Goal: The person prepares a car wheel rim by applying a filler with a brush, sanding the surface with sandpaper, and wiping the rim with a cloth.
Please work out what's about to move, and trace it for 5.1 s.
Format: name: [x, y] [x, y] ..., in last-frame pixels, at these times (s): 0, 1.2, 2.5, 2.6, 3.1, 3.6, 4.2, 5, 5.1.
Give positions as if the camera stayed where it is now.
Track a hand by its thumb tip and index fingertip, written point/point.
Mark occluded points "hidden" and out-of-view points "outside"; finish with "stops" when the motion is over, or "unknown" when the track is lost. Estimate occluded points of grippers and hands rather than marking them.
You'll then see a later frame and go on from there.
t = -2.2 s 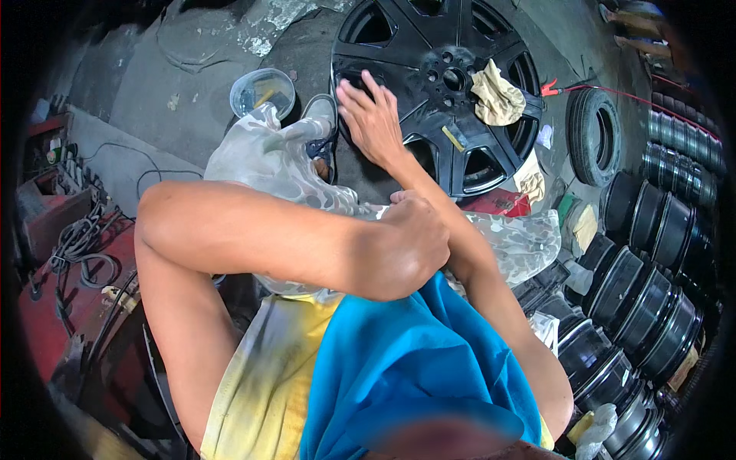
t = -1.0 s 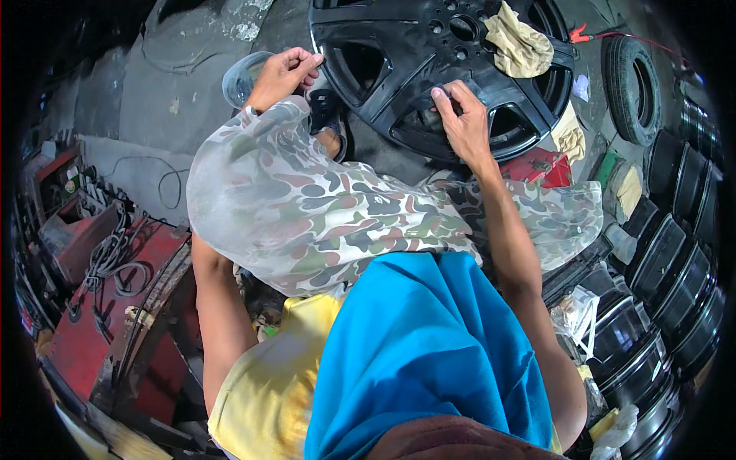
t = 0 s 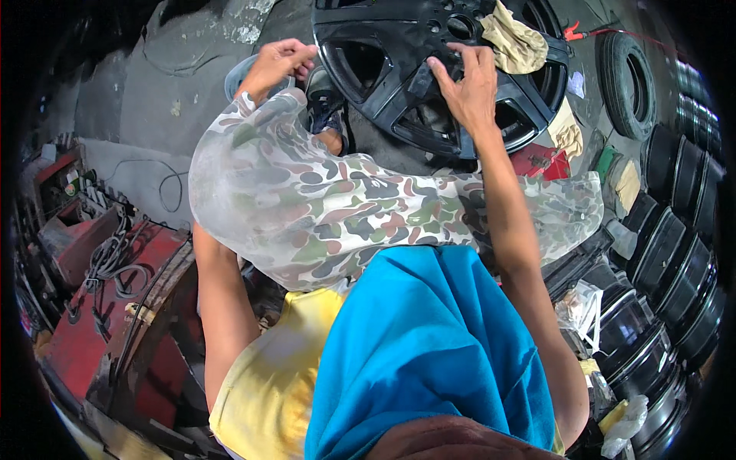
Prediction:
black car wheel rim: [455, 32] [490, 42] [467, 21] [470, 16] [480, 19] stops
dark grey sandpaper piece: [422, 80] [469, 65] stops
crumpled beige cloth: [515, 43] [542, 69] [550, 35] stops
left hand: [314, 51]/[309, 60] [399, 94]/[387, 81] [432, 138]/[432, 133] [449, 142]/[450, 136] [365, 70]/[356, 89] [368, 57]/[364, 76] [357, 44]/[356, 64] [366, 50]/[369, 70] [361, 51]/[366, 71]
right hand: [434, 63]/[452, 47] [549, 52]/[552, 46] [571, 78]/[548, 100] [575, 63]/[556, 85] [610, 85]/[603, 90] [527, 199]/[527, 200] [524, 181]/[526, 181] [545, 193]/[547, 190] [546, 190]/[547, 188]

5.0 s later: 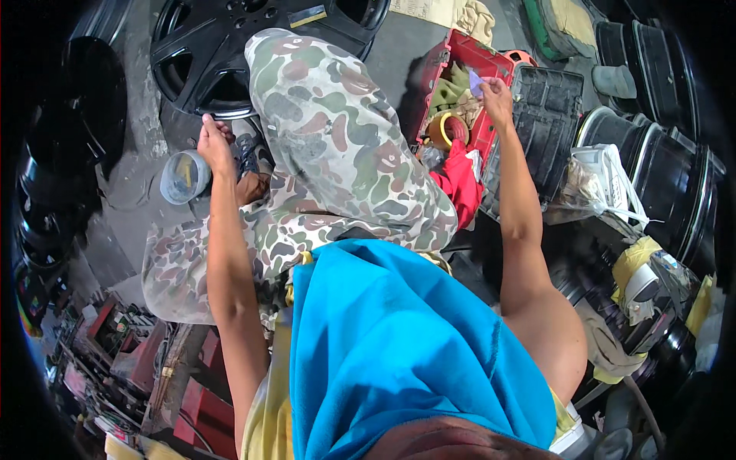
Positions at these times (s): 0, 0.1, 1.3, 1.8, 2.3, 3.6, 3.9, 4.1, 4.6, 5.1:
small purple sandpaper piece: [475, 83] [470, 77] [222, 117] [220, 122] [225, 122] [212, 124] [213, 119] [218, 106] [220, 111] [225, 89]
left hand: [207, 115]/[224, 124] [206, 119]/[224, 125] [292, 166]/[289, 171] [293, 182]/[286, 179] [293, 183]/[285, 183] [293, 183]/[287, 182] [293, 183]/[286, 182] [293, 184]/[285, 182] [294, 184]/[288, 181] [246, 145]/[216, 127]
right hand: [479, 82]/[481, 78] [475, 79]/[477, 76] [234, 118]/[222, 111] [243, 121]/[218, 122] [243, 120]/[223, 121] [218, 115]/[212, 115] [217, 114]/[210, 114] [222, 101]/[216, 100] [226, 109]/[217, 110] [225, 93]/[221, 88]

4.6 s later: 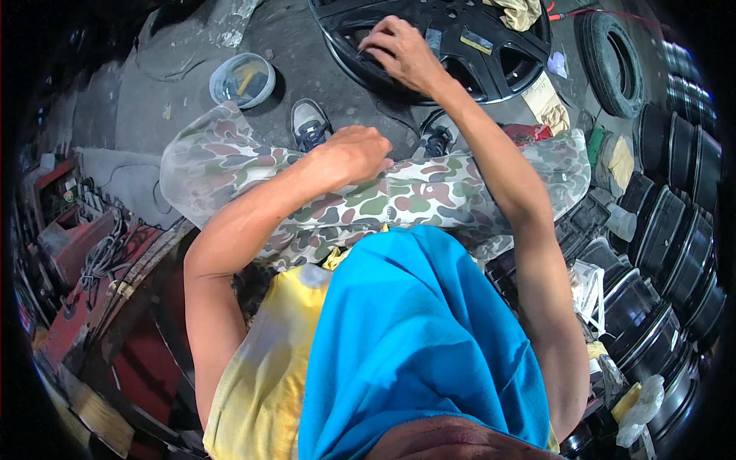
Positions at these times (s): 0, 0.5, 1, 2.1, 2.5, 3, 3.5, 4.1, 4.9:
small purple sandpaper piece: [362, 51] [389, 39] [399, 49] [361, 54] [359, 57] [356, 56] [369, 50] stops
left hand: [387, 165]/[376, 158] [358, 98]/[343, 60] [371, 113]/[368, 74] [364, 115]/[371, 78] [376, 117]/[372, 76] [377, 119]/[371, 79] [369, 117]/[371, 77] [370, 120]/[369, 79] [363, 120]/[370, 79]
right hand: [368, 54]/[360, 48] [387, 42]/[385, 34] [389, 47]/[392, 41] [368, 58]/[363, 48] [369, 61]/[363, 51] [366, 62]/[360, 52] [371, 56]/[368, 48] [358, 54]/[367, 52] [352, 51]/[364, 47]

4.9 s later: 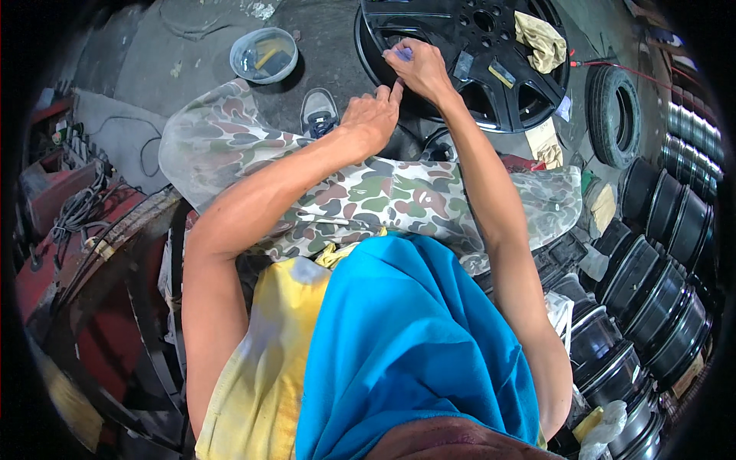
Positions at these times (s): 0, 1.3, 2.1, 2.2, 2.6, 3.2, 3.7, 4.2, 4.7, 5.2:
small purple sandpaper piece: [404, 53] [405, 62] [396, 56] [394, 64] [393, 63] [419, 79] [406, 65] [402, 57] [400, 58] [548, 106]
left hand: [379, 122]/[396, 84] [385, 134]/[390, 106] [384, 138]/[383, 122] [383, 140]/[381, 125] [383, 141]/[379, 129] [383, 140]/[375, 127] [383, 141]/[376, 130] [384, 141]/[376, 131] [374, 116]/[367, 103] [356, 74]/[367, 35]
right hand: [386, 52]/[396, 52] [388, 55]/[401, 55] [385, 54]/[396, 53] [386, 59]/[396, 59] [389, 64]/[397, 63] [405, 79]/[414, 76] [391, 59]/[401, 58] [390, 54]/[400, 55] [388, 54]/[397, 55] [534, 94]/[539, 95]

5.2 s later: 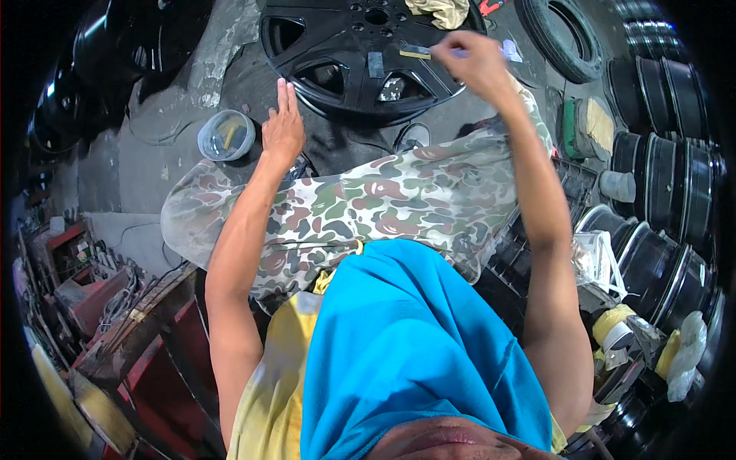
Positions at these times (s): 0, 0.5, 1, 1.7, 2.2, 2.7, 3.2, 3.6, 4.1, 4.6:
yellow masking tape roll: hidden hidden hidden [485, 193] [514, 139] stops
clear plastic bag: hidden hidden [491, 241] [491, 241] [468, 223] [545, 182] [505, 179] hidden hidden hidden
left hand: [298, 119]/[287, 84] [314, 131]/[306, 95] [359, 152]/[349, 136] [285, 62]/[283, 53] [287, 82]/[282, 78] [251, 91]/[246, 86] [219, 125]/[214, 115] [219, 143]/[211, 135] [258, 125]/[241, 122] [255, 191]/[212, 179]
right hand: [436, 51]/[445, 49] [517, 151]/[522, 154] [503, 178]/[507, 175] [480, 187]/[488, 191] [451, 240]/[464, 224] [534, 167]/[542, 161] [503, 174]/[509, 165] [512, 145]/[513, 135] [506, 31]/[504, 24] [394, 30]/[395, 27]

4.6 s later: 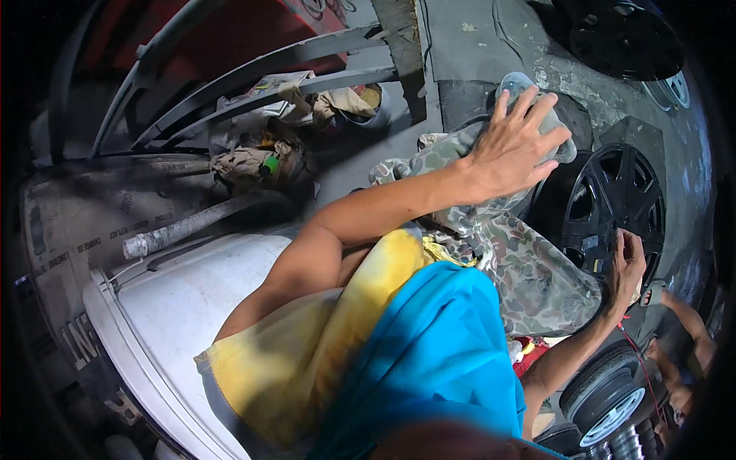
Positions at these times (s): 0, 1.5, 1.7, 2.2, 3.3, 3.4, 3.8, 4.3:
dark grey toolbox lid: [516, 394] [516, 394] [516, 394] [516, 394] [516, 394] [516, 394] [516, 394] [487, 383]
left hand: [552, 165]/[565, 137] [281, 158]/[249, 147] [278, 174]/[261, 156] [266, 164]/[251, 147] [295, 151]/[297, 140] [313, 157]/[317, 150] [398, 110]/[400, 123] [582, 134]/[582, 127]
right hand: [620, 235]/[620, 234] [616, 253]/[616, 256] [615, 253]/[614, 254] [615, 251]/[616, 252] [609, 233]/[612, 238] [605, 222]/[607, 225] [611, 268]/[614, 270] [499, 404]/[494, 416]

